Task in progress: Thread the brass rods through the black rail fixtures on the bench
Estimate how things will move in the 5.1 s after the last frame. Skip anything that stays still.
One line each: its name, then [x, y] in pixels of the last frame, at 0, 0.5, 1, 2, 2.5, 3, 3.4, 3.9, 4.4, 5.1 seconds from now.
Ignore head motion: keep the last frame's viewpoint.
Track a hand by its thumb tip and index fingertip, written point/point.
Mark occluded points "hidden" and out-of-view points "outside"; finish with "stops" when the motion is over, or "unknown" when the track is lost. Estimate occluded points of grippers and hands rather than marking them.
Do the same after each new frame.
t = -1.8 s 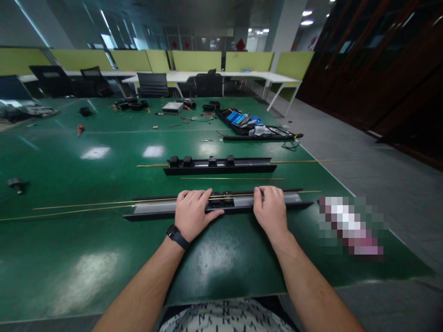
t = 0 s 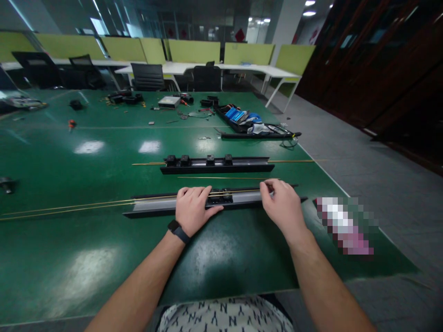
long thin brass rod: [144, 198] [156, 192] [144, 192] [138, 193] [136, 193] [136, 193] [134, 193] stops
right hand: [262, 185]/[262, 185] [260, 181]/[261, 187] [246, 187]/[243, 185] [243, 189]/[241, 183] [242, 192]/[239, 184] stops

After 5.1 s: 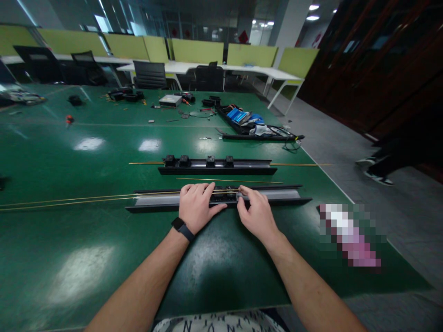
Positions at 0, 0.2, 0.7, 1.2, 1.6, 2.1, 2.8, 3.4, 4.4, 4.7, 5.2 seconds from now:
long thin brass rod: [126, 195] [127, 194] [128, 194] [127, 194] [128, 195] [130, 195] [130, 194] [132, 194] [135, 194] stops
right hand: [241, 198]/[238, 187] [237, 200]/[233, 187] [238, 191]/[236, 189] [236, 188]/[237, 193] [241, 187]/[240, 194] [248, 187]/[247, 183] [250, 190]/[248, 185] [243, 193]/[235, 188] [249, 191]/[244, 189] [242, 192]/[238, 187] [245, 192]/[243, 184]

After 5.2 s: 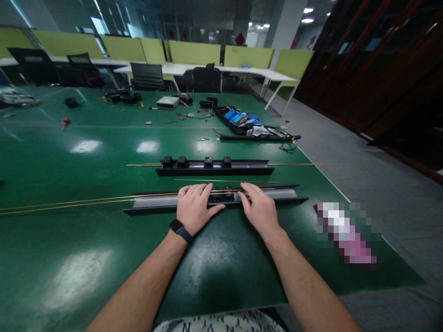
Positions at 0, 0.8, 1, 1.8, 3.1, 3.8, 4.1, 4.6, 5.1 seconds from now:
long thin brass rod: [133, 196] [133, 195] [136, 196] [141, 196] [145, 196] [151, 195] [156, 194] [162, 193] [169, 194]

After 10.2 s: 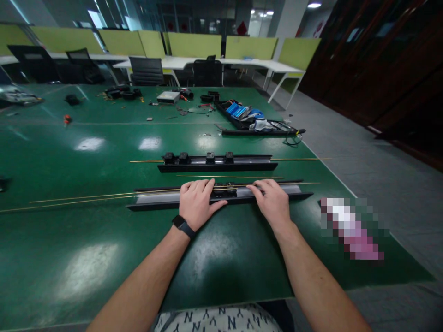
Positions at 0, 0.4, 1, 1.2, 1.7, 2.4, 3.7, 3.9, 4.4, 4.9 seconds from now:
long thin brass rod: [174, 190] [177, 190] [178, 190] [178, 190] [182, 189] [189, 189] [189, 189] [192, 189] [196, 189] [198, 189]

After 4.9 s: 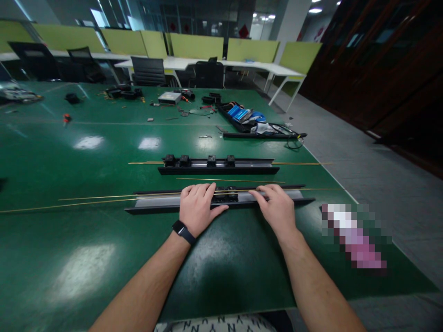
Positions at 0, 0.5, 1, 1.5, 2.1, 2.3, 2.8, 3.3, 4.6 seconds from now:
long thin brass rod: [199, 193] [203, 193] [207, 192] [211, 192] [216, 192] [216, 192] [223, 191] [229, 191] [239, 190]

